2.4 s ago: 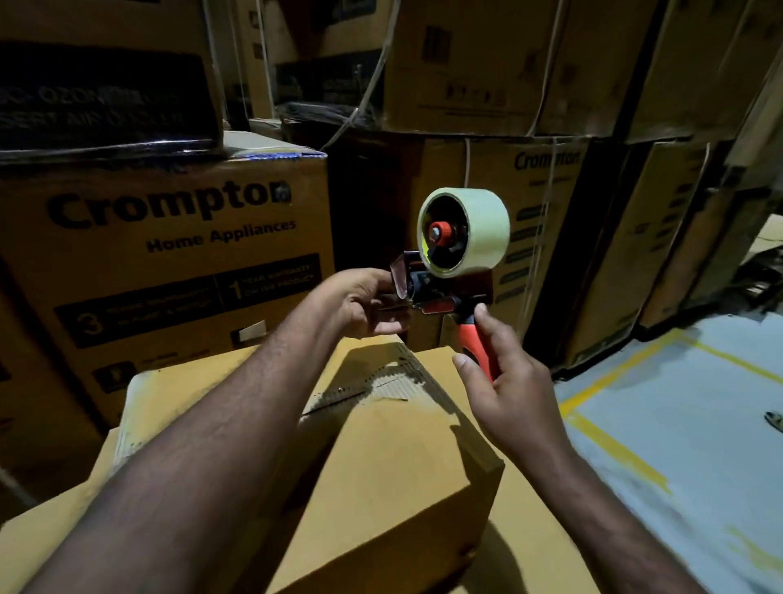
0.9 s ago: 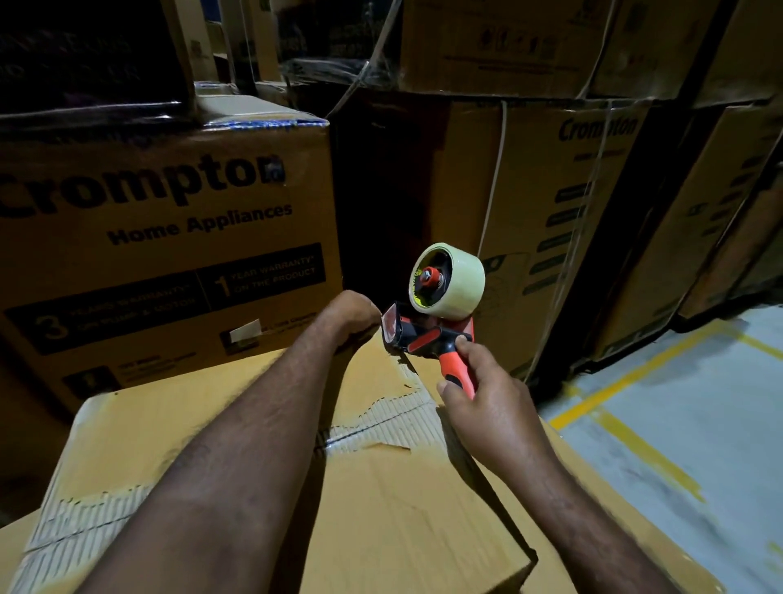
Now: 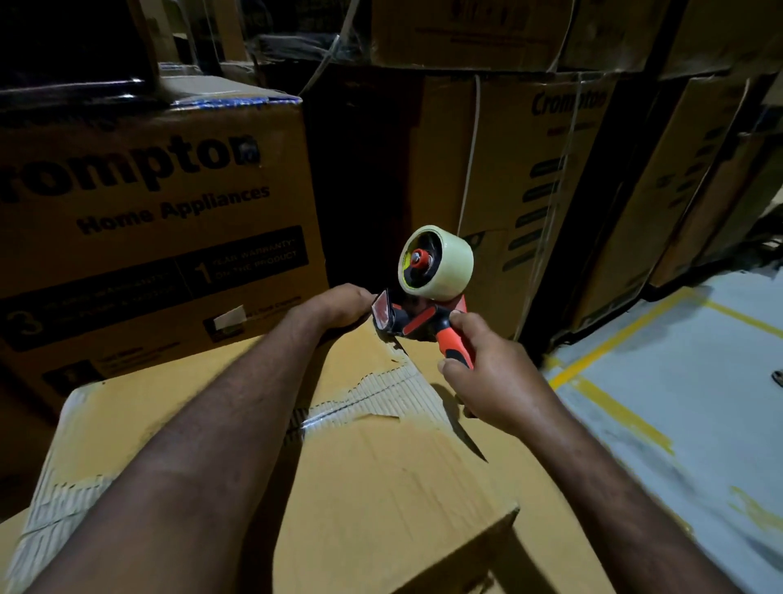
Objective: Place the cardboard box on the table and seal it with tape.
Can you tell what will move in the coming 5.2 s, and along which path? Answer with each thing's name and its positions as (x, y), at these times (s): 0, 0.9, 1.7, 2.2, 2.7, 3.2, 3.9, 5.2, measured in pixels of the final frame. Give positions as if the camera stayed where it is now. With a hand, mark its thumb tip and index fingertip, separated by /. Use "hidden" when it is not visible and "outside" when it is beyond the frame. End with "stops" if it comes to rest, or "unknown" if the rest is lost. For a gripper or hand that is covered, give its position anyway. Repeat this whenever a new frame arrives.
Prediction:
red tape dispenser with clear tape roll: (428, 303) (465, 344) (501, 406) (572, 475) (636, 526) (686, 589) outside outside
left hand: (379, 298)/(376, 318) (398, 327)/(398, 330) (432, 357)/(418, 376) (483, 393)/(467, 399) (479, 408)/(455, 421) (479, 443)/(480, 458) (530, 445)/(523, 490) (461, 538)/(465, 531)
right hand: (442, 356)/(450, 306) (487, 416)/(486, 352) (529, 492)/(525, 406) outside/(618, 485) outside/(680, 548) outside outside outside

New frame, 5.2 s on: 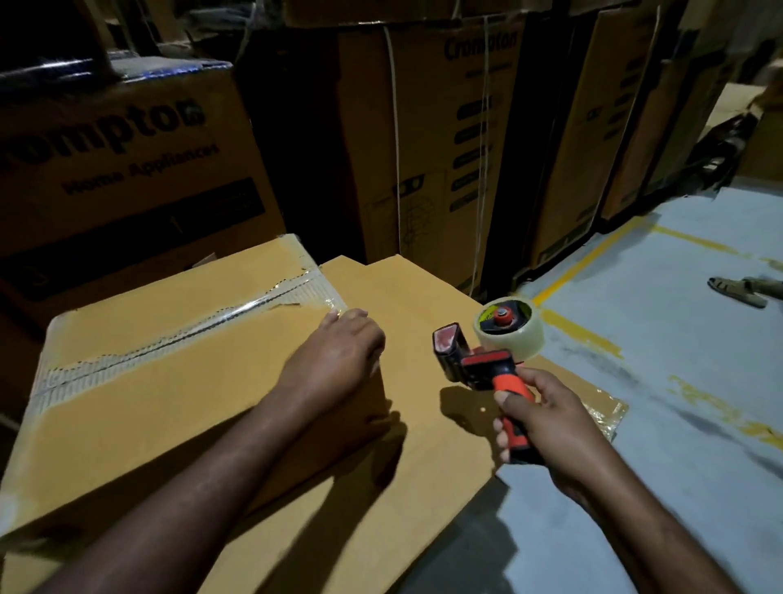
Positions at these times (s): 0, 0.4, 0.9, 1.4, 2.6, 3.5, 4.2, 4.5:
red tape dispenser with clear tape roll: (493, 355) (383, 316) (363, 335) (363, 343) stops
left hand: (377, 347)/(381, 347) (329, 374)/(338, 345) (332, 368)/(306, 314) (338, 371)/(305, 358) (360, 386)/(318, 354) outside (11, 392)/(4, 413) (30, 397)/outside
right hand: (497, 398)/(499, 373) (395, 343)/(400, 322) (363, 353)/(370, 356) (280, 292)/(287, 308) (298, 296)/(309, 313) (121, 375)/(121, 370) (257, 307)/(260, 307) (105, 398)/(112, 395)

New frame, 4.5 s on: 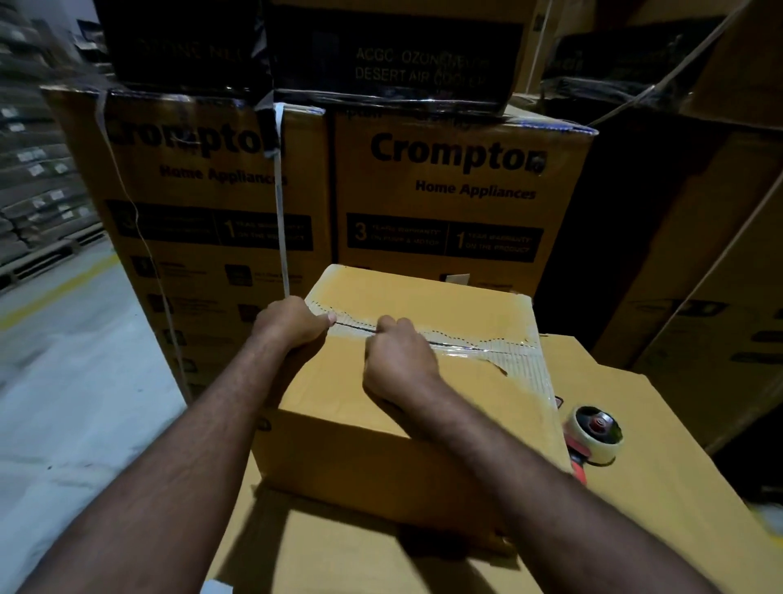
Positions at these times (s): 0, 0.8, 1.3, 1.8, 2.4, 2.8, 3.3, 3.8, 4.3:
wide cardboard box with torn seam: (410, 404) (410, 404) (410, 404) (410, 404) (416, 404) (483, 329) outside outside outside
left hand: (333, 316)/(303, 324) (344, 284)/(335, 274) (335, 275)/(332, 272) (334, 291)/(327, 285) (252, 367)/(266, 360) (266, 296)/(269, 285) (651, 356)/(646, 343) outside outside
right hand: (376, 351)/(376, 350) (525, 310)/(529, 306) (518, 293)/(526, 288) (522, 309)/(532, 304) (539, 432)/(546, 405) (688, 382)/(679, 350) outside outside outside

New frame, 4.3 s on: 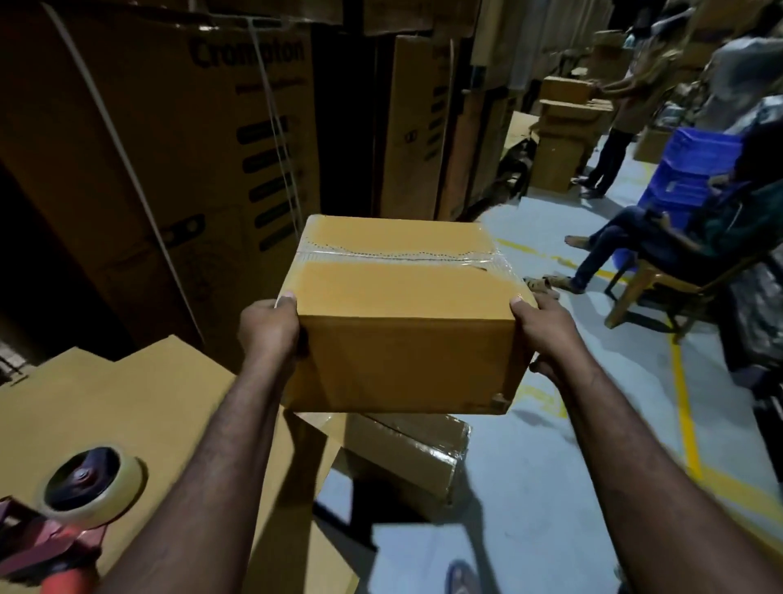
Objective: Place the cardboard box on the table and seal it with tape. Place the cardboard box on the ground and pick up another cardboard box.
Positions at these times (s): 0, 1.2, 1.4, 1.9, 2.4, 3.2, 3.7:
wide cardboard box with torn seam: (406, 312) (322, 357) (318, 367) (315, 365) (328, 352) stops
left hand: (290, 290)/(293, 302) (317, 407)/(314, 403) (312, 415)/(309, 411) (304, 405)/(297, 411) (325, 354)/(301, 357) (304, 402)/(275, 412) unknown
right hand: (516, 294)/(517, 294) (372, 335)/(366, 329) (363, 345)/(357, 339) (354, 341)/(353, 332) (346, 337)/(343, 329) (311, 326)/(282, 323) unknown

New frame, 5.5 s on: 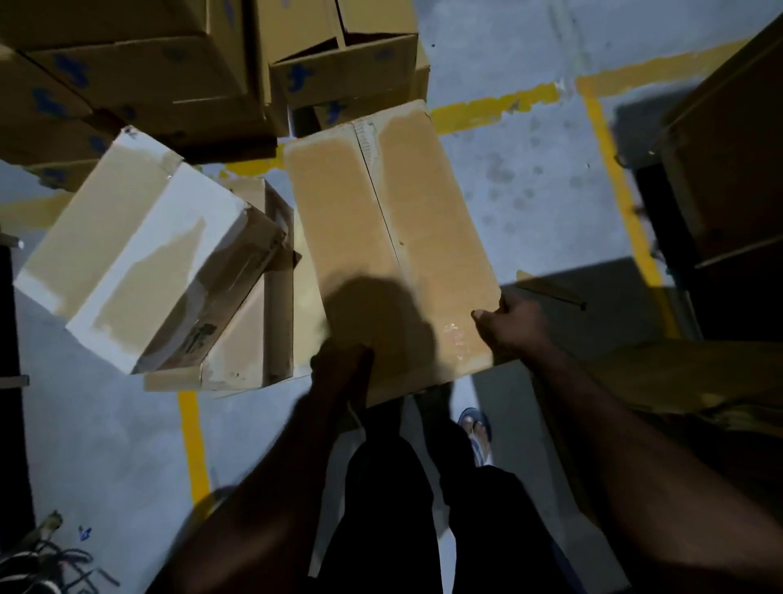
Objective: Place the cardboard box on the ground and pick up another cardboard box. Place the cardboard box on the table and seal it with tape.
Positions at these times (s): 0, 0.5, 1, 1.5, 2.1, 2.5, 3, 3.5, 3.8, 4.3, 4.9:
long cardboard box with small white label: (394, 255) (404, 205) hidden hidden hidden hidden hidden hidden hidden hidden hidden
left hand: (373, 337)/(360, 340) (301, 223)/(289, 206) unknown
right hand: (472, 313)/(488, 317) (543, 222)/(565, 211) unknown

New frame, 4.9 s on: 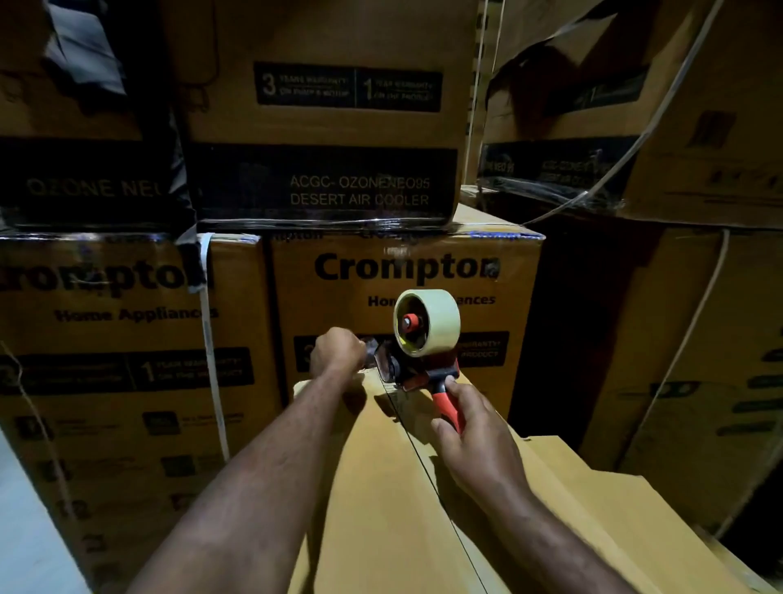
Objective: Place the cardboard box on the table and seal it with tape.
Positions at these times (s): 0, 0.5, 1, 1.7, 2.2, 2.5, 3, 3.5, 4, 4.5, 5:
red tape dispenser with clear tape roll: (422, 358) (415, 365) (405, 372) (407, 391) (441, 438) (448, 464) outside outside outside outside outside
left hand: (359, 346)/(361, 351) (371, 356)/(364, 358) (369, 363)/(347, 360) (378, 364)/(368, 381) (407, 413)/(413, 396) (410, 418)/(412, 399) (443, 461)/(438, 445) outside outside outside outside
right hand: (432, 414)/(448, 370) (423, 422)/(439, 381) (410, 422)/(424, 383) (427, 443)/(426, 402) (461, 517)/(464, 454) (476, 549)/(476, 480) outside outside outside outside unknown

